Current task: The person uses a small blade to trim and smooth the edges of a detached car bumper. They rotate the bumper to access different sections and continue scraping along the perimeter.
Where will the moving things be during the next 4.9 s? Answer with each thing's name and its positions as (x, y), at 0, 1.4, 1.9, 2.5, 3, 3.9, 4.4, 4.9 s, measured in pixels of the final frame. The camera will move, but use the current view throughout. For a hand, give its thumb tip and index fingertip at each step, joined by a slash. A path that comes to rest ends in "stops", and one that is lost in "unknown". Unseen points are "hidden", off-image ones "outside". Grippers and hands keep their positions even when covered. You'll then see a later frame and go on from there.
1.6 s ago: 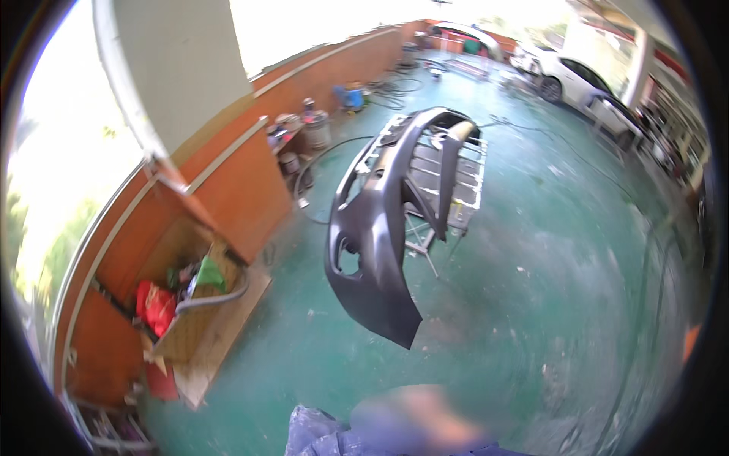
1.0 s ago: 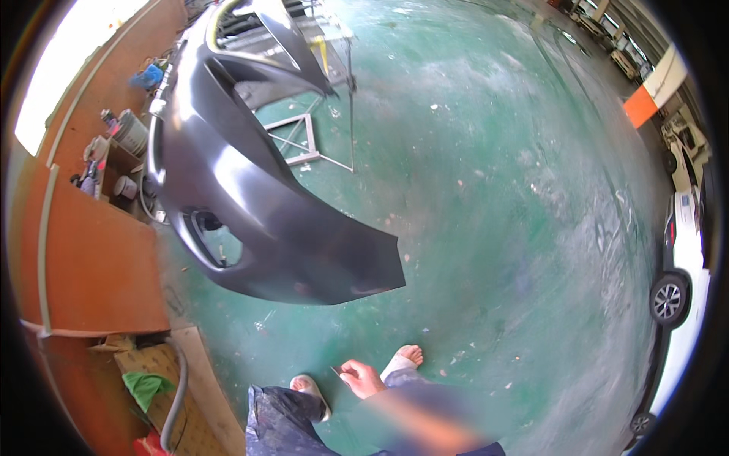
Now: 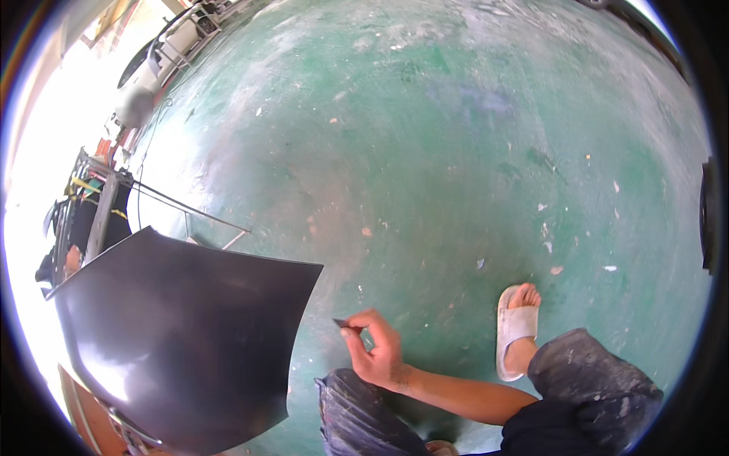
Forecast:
small flat metal blade: (344, 325) (376, 277) (361, 292) (344, 281) (341, 275) (362, 265) (362, 264) (358, 254)
black car bumper: (177, 331) (177, 331) (177, 331) (208, 311) (208, 310) (211, 309) stops
right hand: (346, 329)/(350, 326) (373, 282)/(378, 274) (360, 293)/(362, 284) (350, 284)/(346, 279) (347, 281)/(343, 277) (368, 263)/(364, 253) (367, 263)/(366, 248) (365, 264)/(359, 254)

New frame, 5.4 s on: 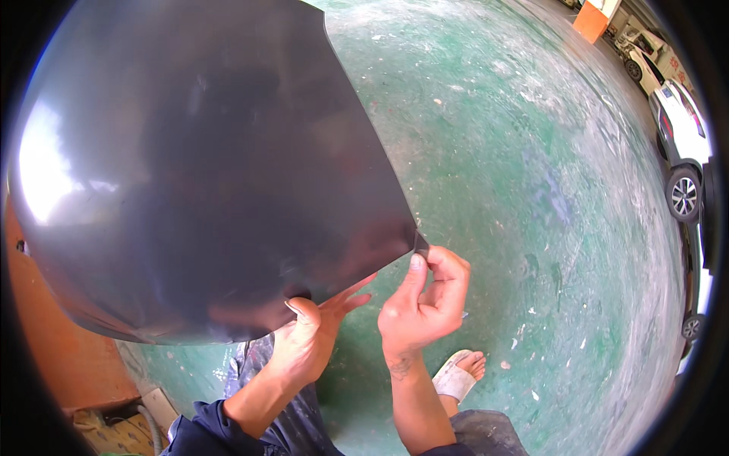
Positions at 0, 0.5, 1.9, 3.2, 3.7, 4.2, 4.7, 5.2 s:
small flat metal blade: (420, 249) (439, 255) (431, 256) (428, 260) (423, 260) (410, 266) (411, 266) (423, 258)
black car bumper: (205, 171) (209, 172) (214, 176) (219, 180) stops
right hand: (422, 259)/(428, 250) (443, 258)/(448, 248) (441, 250)/(440, 243) (440, 255)/(439, 248) (431, 256)/(435, 250) (418, 263)/(425, 256) (414, 267)/(424, 262) (424, 258)/(435, 253)

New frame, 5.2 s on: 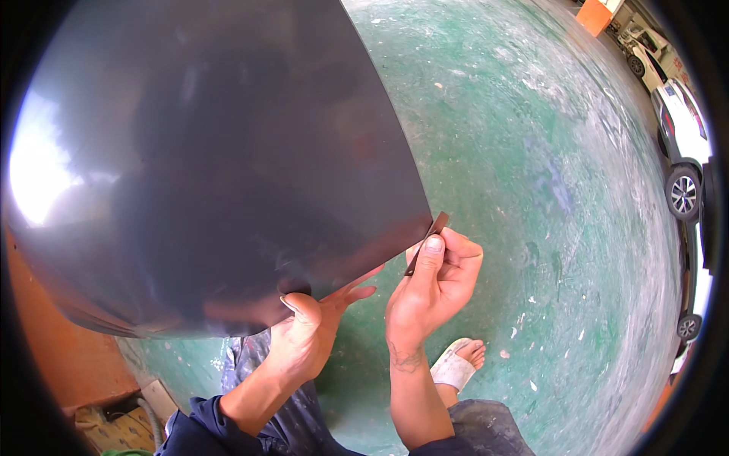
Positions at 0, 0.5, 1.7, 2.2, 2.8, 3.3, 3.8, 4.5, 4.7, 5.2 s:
small flat metal blade: (427, 243) (436, 238) (405, 234) (428, 231) (432, 232) (434, 228) (441, 235) (425, 246) (431, 245) (413, 241)
left hand: (274, 294)/(355, 246) (267, 291)/(364, 260) (283, 288)/(351, 260) (270, 292)/(348, 250) (273, 294)/(347, 246) (274, 295)/(352, 259) (278, 298)/(356, 274) (283, 291)/(358, 259) stops
right hand: (428, 243)/(440, 238) (436, 244)/(448, 235) (406, 253)/(410, 248) (422, 246)/(432, 240) (428, 244)/(437, 240) (429, 242)/(437, 237) (433, 245)/(445, 240) (428, 244)/(434, 238) (431, 245)/(440, 239) (412, 250)/(422, 244)

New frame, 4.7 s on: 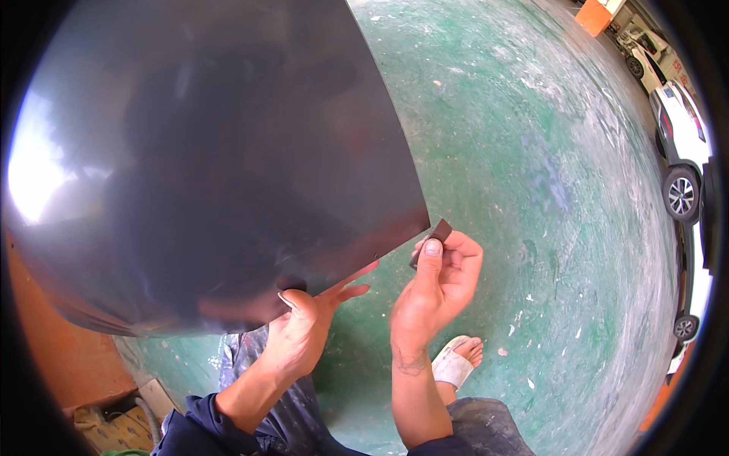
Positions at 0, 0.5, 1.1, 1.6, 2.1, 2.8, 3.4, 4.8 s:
small flat metal blade: (432, 242) (414, 238) (414, 241) (421, 248) (425, 248) (434, 237) (425, 246) (431, 243)
left hand: (271, 287)/(363, 260) (274, 291)/(360, 257) (278, 294)/(355, 254) (283, 296)/(355, 246) (277, 299)/(353, 251) (275, 293)/(354, 258) (281, 292)/(344, 253) (275, 295)/(354, 260)
right hand: (432, 242)/(441, 236) (413, 247)/(422, 241) (407, 253)/(421, 245) (426, 254)/(436, 246) (427, 258)/(436, 247) (431, 245)/(441, 239) (416, 255)/(428, 250) (422, 254)/(431, 249)

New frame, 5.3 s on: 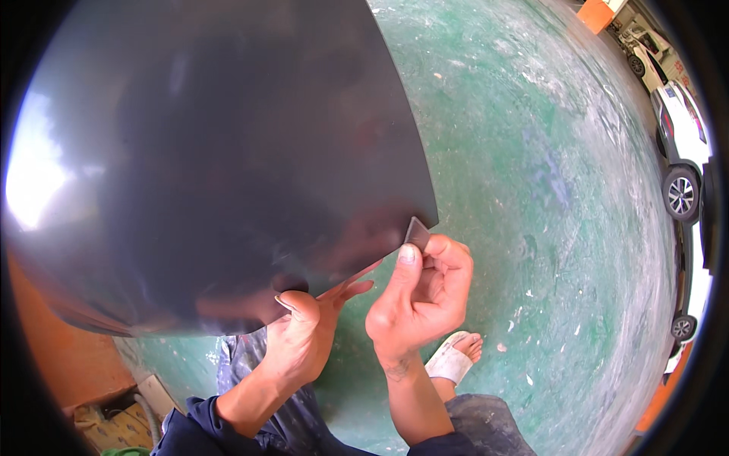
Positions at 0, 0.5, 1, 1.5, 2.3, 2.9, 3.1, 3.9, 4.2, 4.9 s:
small flat metal blade: (416, 237) (420, 244) (463, 244) (482, 147) (362, 74) hidden hidden (393, 165) (360, 6) hidden
black car bumper: (216, 160) (219, 163) (209, 160) (180, 145) (184, 201) (179, 210) (171, 209) (159, 192) (161, 181) (158, 196)
left hand: (270, 289)/(351, 249) (279, 302)/(348, 265) (280, 286)/(344, 257) (285, 251)/(344, 197) (266, 278)/(348, 215) (259, 282)/(343, 251) (257, 280)/(344, 244) (273, 261)/(338, 221) (273, 255)/(331, 201) (273, 258)/(328, 218)
right hand: (414, 246)/(428, 238) (418, 256)/(429, 248) (461, 248)/(474, 240) (487, 130)/(484, 122) (418, 73)/(386, 64) (443, 220)/(432, 223) (460, 160)/(454, 167) (431, 159)/(409, 153) (397, 14)/(376, 8) (437, 219)/(420, 219)

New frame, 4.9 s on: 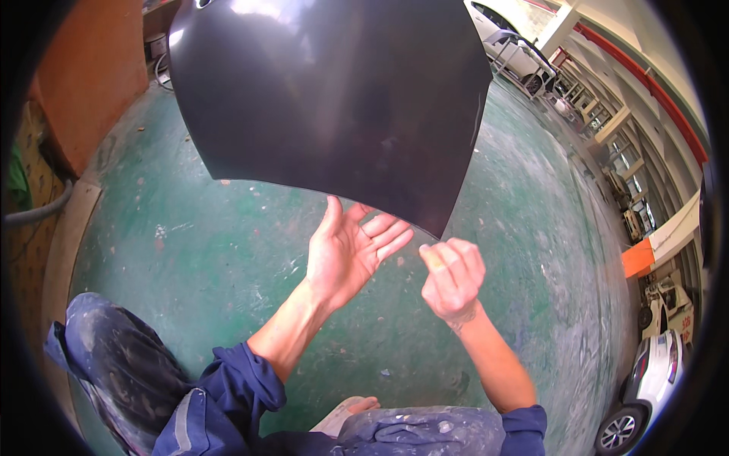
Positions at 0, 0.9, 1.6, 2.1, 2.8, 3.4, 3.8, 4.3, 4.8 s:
small flat metal blade: hidden (451, 173) (458, 231) (437, 248) (410, 270) (448, 261) (435, 286) (384, 308) (414, 309)
left hand: (331, 195)/(389, 199) (318, 192)/(388, 197) (320, 191)/(389, 196) (322, 193)/(389, 199) (323, 194)/(388, 202) (325, 193)/(391, 197) (331, 191)/(391, 202) (242, 207)/(265, 191) (190, 144)/(222, 160)
right hand: (437, 263)/(433, 247) (469, 195)/(467, 171) (460, 239)/(462, 232) (436, 267)/(433, 261) (429, 274)/(425, 265) (438, 233)/(430, 233) (441, 254)/(425, 257) (393, 301)/(386, 292) (419, 303)/(419, 300)

